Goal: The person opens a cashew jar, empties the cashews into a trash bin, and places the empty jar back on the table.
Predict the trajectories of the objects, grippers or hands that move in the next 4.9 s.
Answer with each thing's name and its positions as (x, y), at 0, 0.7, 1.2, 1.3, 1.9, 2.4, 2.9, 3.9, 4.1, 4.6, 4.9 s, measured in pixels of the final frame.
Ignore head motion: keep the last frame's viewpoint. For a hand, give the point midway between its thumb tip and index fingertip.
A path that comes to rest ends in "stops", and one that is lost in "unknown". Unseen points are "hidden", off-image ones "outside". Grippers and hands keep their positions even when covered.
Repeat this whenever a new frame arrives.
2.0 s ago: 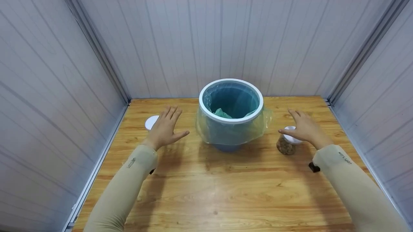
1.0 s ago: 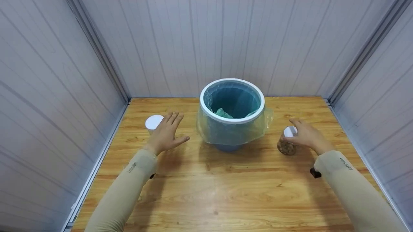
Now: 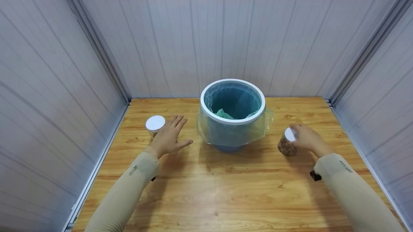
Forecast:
clear plastic cashew jar: (288, 144) (288, 146) (287, 147) (287, 147) (283, 146) (280, 146) (277, 145) (273, 145) (272, 145) (268, 145) (266, 146)
white jar lid with label: (292, 134) (292, 136) (291, 137) (291, 137) (289, 135) (286, 135) (284, 134) (280, 135) (280, 135) (277, 136) (275, 137)
left hand: (188, 128) (188, 129) (190, 129) (190, 129) (192, 127) (194, 127) (198, 129) (204, 133) (206, 135) (210, 136) (212, 137)
right hand: (287, 133) (286, 135) (286, 136) (285, 136) (282, 135) (279, 135) (278, 134) (273, 135) (272, 136) (269, 137) (267, 137)

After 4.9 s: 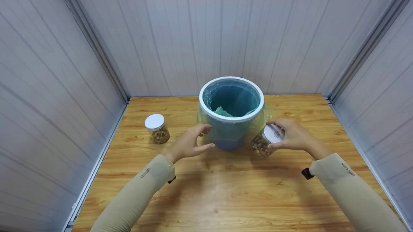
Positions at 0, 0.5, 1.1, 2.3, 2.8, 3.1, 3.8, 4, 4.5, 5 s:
clear plastic cashew jar: (265, 143) (260, 145) (255, 146) (244, 149) (238, 150) stops
white jar lid with label: (274, 134) (270, 135) (266, 137) (257, 143) (252, 145) (250, 146) (248, 146) stops
left hand: (211, 135) (214, 136) (219, 139) (229, 146) (232, 148) (234, 148) stops
right hand: (266, 135) (262, 136) (257, 138) (248, 142) (243, 144) (242, 145) (239, 145) (239, 146) (238, 145) (237, 141)

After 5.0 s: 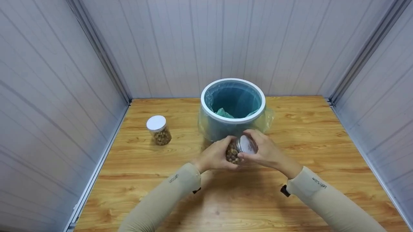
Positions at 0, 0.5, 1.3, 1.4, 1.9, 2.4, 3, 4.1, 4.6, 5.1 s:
right hand: (238, 142) (237, 140) (238, 141) (238, 141) (239, 140) (239, 143) (237, 147) (240, 143) (239, 146) (239, 151)

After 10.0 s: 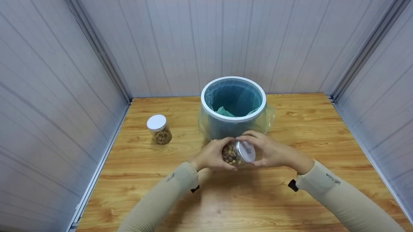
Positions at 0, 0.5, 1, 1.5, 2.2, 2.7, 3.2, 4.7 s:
white jar lid with label: (247, 151) (248, 149) (252, 146) (256, 143) (262, 138) (268, 136) (273, 133) (289, 135)
right hand: (242, 151) (244, 149) (248, 146) (252, 142) (257, 137) (262, 134) (268, 133) (284, 133)

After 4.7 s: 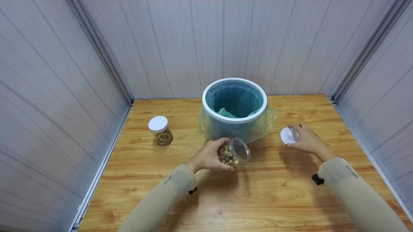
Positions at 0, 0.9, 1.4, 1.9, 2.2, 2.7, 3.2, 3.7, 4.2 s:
clear plastic cashew jar: (232, 153) (233, 153) (233, 153) (232, 153) (231, 153) (230, 153) (224, 151) (218, 150) (215, 150)
white jar lid with label: (290, 136) (293, 143) (294, 147) (294, 149) stops
left hand: (231, 154) (231, 155) (230, 155) (229, 154) (229, 154) (228, 154) (222, 152) (217, 151) (214, 151)
right hand: (285, 134) (289, 141) (290, 145) (290, 148) (290, 148) (290, 149) (290, 149) (289, 144) (289, 137)

